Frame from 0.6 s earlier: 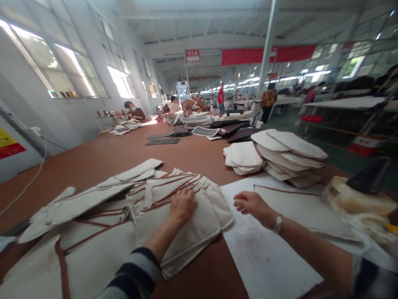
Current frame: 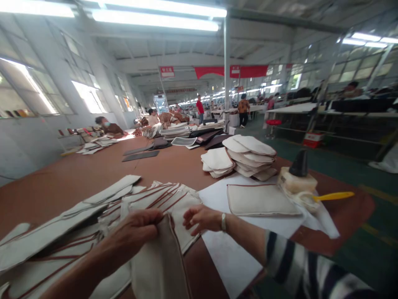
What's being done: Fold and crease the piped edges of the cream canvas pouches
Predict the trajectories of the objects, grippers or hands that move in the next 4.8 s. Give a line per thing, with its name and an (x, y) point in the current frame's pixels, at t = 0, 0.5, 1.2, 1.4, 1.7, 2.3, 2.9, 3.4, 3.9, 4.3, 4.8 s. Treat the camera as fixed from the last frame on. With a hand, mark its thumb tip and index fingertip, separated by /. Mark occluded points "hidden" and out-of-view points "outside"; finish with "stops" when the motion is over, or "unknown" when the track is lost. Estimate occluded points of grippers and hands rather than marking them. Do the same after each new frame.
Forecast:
cream canvas pouch with brown piping: (165, 264) outside outside outside outside outside outside outside outside outside hidden
right hand: (185, 216)/(184, 215) (187, 255)/(179, 254) outside outside outside outside outside outside outside outside outside

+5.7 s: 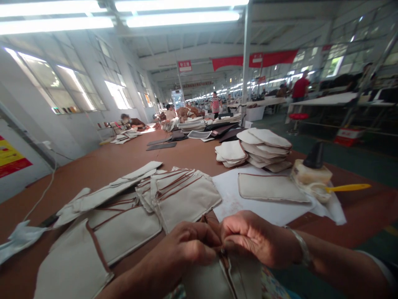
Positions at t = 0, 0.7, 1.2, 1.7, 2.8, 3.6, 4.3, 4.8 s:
cream canvas pouch with brown piping: (224, 274) (228, 267) (236, 274) (231, 267) (193, 270) (202, 265) (213, 267) (221, 266)
left hand: (214, 263)/(219, 262) (228, 248)/(227, 255) (235, 264)/(235, 270) (228, 263)/(227, 269) (223, 230)/(214, 240) (202, 272)/(202, 257) (216, 257)/(212, 259) (218, 246)/(214, 257)
right hand: (222, 246)/(233, 253) (246, 244)/(237, 245) (245, 256)/(246, 269) (264, 248)/(255, 253) (205, 250)/(194, 211) (216, 235)/(202, 220) (220, 251)/(223, 251) (223, 244)/(221, 244)

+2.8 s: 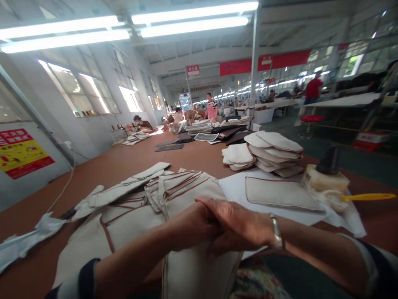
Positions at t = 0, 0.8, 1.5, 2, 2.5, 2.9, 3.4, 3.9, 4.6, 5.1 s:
cream canvas pouch with brown piping: (200, 267) (210, 265) (220, 267) (226, 267) (225, 276) (225, 282) (231, 287) (232, 283) (232, 280) (230, 283)
left hand: (230, 231)/(221, 241) (208, 269)/(209, 256) (222, 257)/(218, 259) (224, 246)/(220, 257) (223, 258)/(222, 262) (231, 260)/(222, 268) (232, 266)/(222, 276) (217, 281)/(218, 263) (214, 255)/(214, 266) (205, 255)/(212, 262)
right hand: (212, 249)/(201, 212) (222, 235)/(209, 220) (227, 251)/(229, 252) (229, 245)/(228, 245) (233, 255)/(229, 261) (241, 265)/(230, 261) (234, 266)/(243, 273) (233, 257)/(239, 266) (223, 250)/(223, 265) (234, 260)/(229, 265)

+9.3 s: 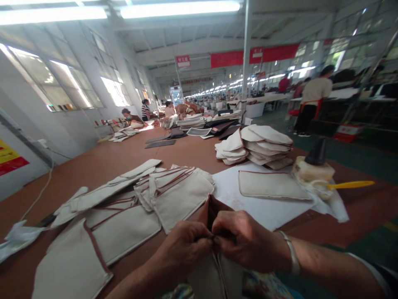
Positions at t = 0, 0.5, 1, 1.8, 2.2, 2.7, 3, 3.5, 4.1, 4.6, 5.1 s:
cream canvas pouch with brown piping: (215, 266) (214, 275) (215, 280) (217, 287) (220, 288) (223, 289) (238, 258) (205, 275) (219, 265) (228, 267) (230, 268)
left hand: (215, 243)/(216, 254) (221, 245)/(213, 259) (220, 247)/(212, 262) (208, 238)/(205, 268) (205, 263)/(209, 267) (211, 268)/(216, 271) (187, 275)/(175, 272) (211, 233)/(198, 251) (222, 267)/(216, 256) (234, 259)/(224, 259) (235, 259)/(230, 266)
right hand: (220, 237)/(218, 241) (229, 257)/(220, 256) (236, 259)/(230, 263) (225, 261)/(231, 274) (226, 266)/(228, 272) (227, 265)/(229, 266) (234, 201)/(235, 204) (208, 260)/(206, 248) (235, 247)/(217, 232) (234, 248)/(229, 246) (242, 245)/(237, 245)

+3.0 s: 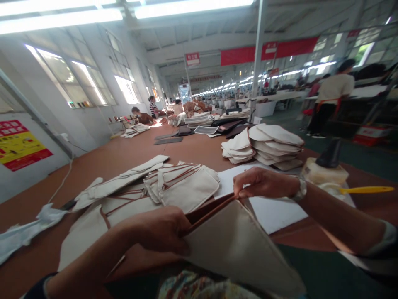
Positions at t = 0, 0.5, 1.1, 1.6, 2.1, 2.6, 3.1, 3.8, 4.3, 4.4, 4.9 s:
cream canvas pouch with brown piping: (239, 245) (206, 256) (220, 241) (233, 239) (238, 244) (239, 250) (236, 255) (241, 258) (240, 255) (239, 254) (226, 221)
left hand: (192, 256)/(181, 252) (215, 223)/(202, 238) (224, 251)/(219, 243) (235, 245)/(226, 246) (236, 245)/(231, 252) (227, 242)/(226, 252) (235, 233)/(228, 253) (226, 228)/(224, 259) (228, 251)/(222, 257) (223, 256)/(222, 258) (214, 202)/(204, 220)
right hand: (238, 195)/(239, 199) (211, 247)/(210, 238) (237, 236)/(220, 222) (236, 237)/(232, 235) (244, 234)/(239, 235) (233, 241)/(236, 238) unknown

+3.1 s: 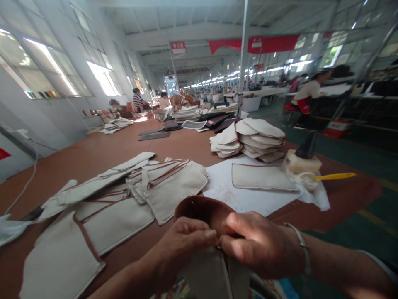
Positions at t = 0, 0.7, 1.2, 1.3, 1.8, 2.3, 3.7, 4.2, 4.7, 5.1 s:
cream canvas pouch with brown piping: (216, 266) (221, 272) (221, 266) (220, 266) (206, 226) (207, 125) (210, 133) stops
cream canvas pouch with brown piping: (175, 189) (175, 189) (175, 189) (175, 189) (175, 189) (175, 189) (181, 249) (192, 261) (195, 254) (198, 252)
left hand: (219, 233)/(213, 254) (210, 229)/(209, 261) (213, 253)/(206, 259) (207, 259)/(207, 260) (198, 201)/(188, 222) (155, 158)/(151, 155) (169, 247)/(167, 249) (181, 250)/(182, 242) (184, 243)/(184, 246) (188, 238)/(186, 242)

